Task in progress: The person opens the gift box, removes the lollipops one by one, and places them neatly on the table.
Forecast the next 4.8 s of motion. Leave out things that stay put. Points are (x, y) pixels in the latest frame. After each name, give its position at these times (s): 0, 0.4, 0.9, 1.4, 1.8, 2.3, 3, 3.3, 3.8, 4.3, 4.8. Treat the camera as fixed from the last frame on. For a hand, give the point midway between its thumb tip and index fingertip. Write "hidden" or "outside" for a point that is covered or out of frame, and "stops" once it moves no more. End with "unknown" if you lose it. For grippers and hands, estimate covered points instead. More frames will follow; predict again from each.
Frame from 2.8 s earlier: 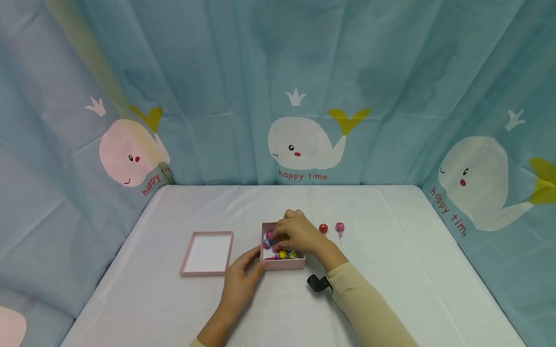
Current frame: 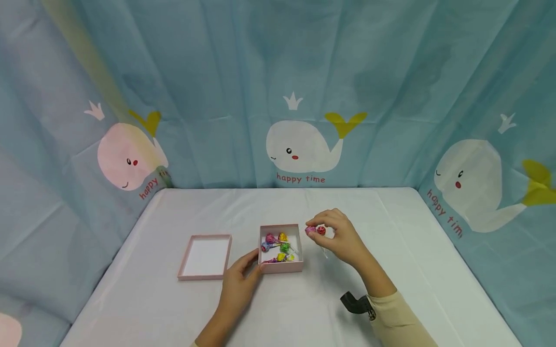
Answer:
pink lollipop: (311, 231) (333, 219) (350, 214) (356, 219) (353, 226) (352, 231) stops
right hand: (303, 231) (325, 219) (343, 211) (351, 216) (347, 223) (346, 228) (347, 228) (347, 224) (340, 219) (306, 222) (276, 235)

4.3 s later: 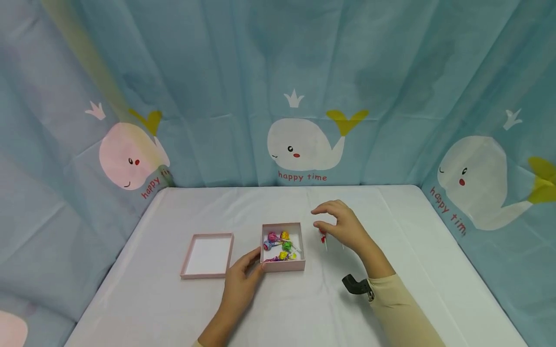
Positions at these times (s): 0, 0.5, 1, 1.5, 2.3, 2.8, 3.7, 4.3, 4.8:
dark pink lollipop: (273, 260) (273, 260) (273, 260) hidden hidden (268, 259) (269, 256) (269, 240) (282, 234)
right hand: (308, 221) (278, 234) (264, 247) (261, 259) (261, 264) (261, 265) (261, 258) (263, 243) (273, 236)

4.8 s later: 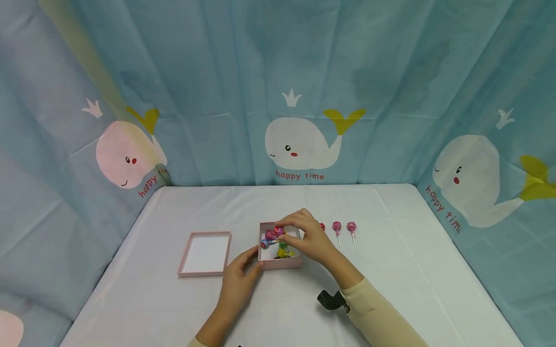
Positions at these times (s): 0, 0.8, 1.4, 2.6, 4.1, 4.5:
dark pink lollipop: (280, 231) (295, 229) (319, 215) (366, 214) (367, 226) (367, 226)
right hand: (270, 234) (289, 232) (313, 216) (361, 212) (362, 223) (363, 223)

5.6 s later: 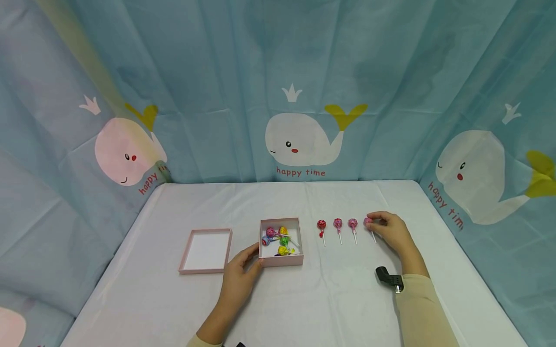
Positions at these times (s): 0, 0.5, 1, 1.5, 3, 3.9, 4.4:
right hand: (364, 221) (362, 222) (362, 221) (362, 220) (285, 216) (259, 242) (260, 249)

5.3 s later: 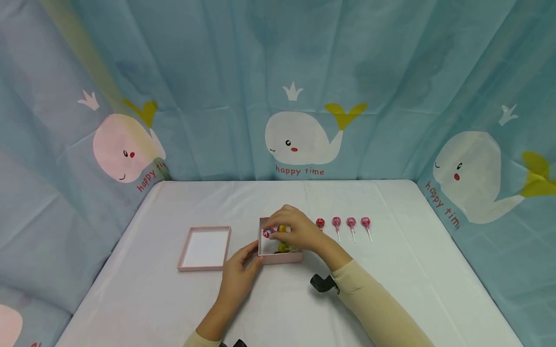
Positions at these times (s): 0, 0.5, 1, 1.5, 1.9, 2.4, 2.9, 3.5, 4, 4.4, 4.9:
blue lollipop with yellow stick: (268, 233) (297, 221) (331, 216) (356, 208) (375, 205) (384, 210) (382, 218) (381, 223) stops
right hand: (260, 235) (289, 223) (325, 219) (351, 209) (370, 204) (380, 207) (378, 214) (377, 218) (377, 218) (378, 216) (376, 203)

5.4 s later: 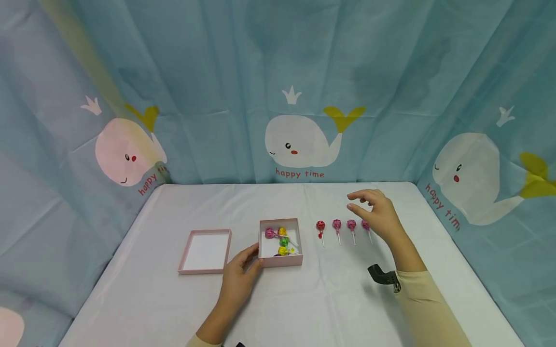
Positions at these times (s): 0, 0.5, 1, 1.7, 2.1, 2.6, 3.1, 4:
yellow lollipop: (282, 250) (282, 250) (282, 250) (282, 250) (282, 250) (280, 252) (276, 248) (272, 231)
right hand: (344, 202) (313, 209) (291, 218) (275, 240) (275, 250) (273, 255) (267, 252) (263, 234)

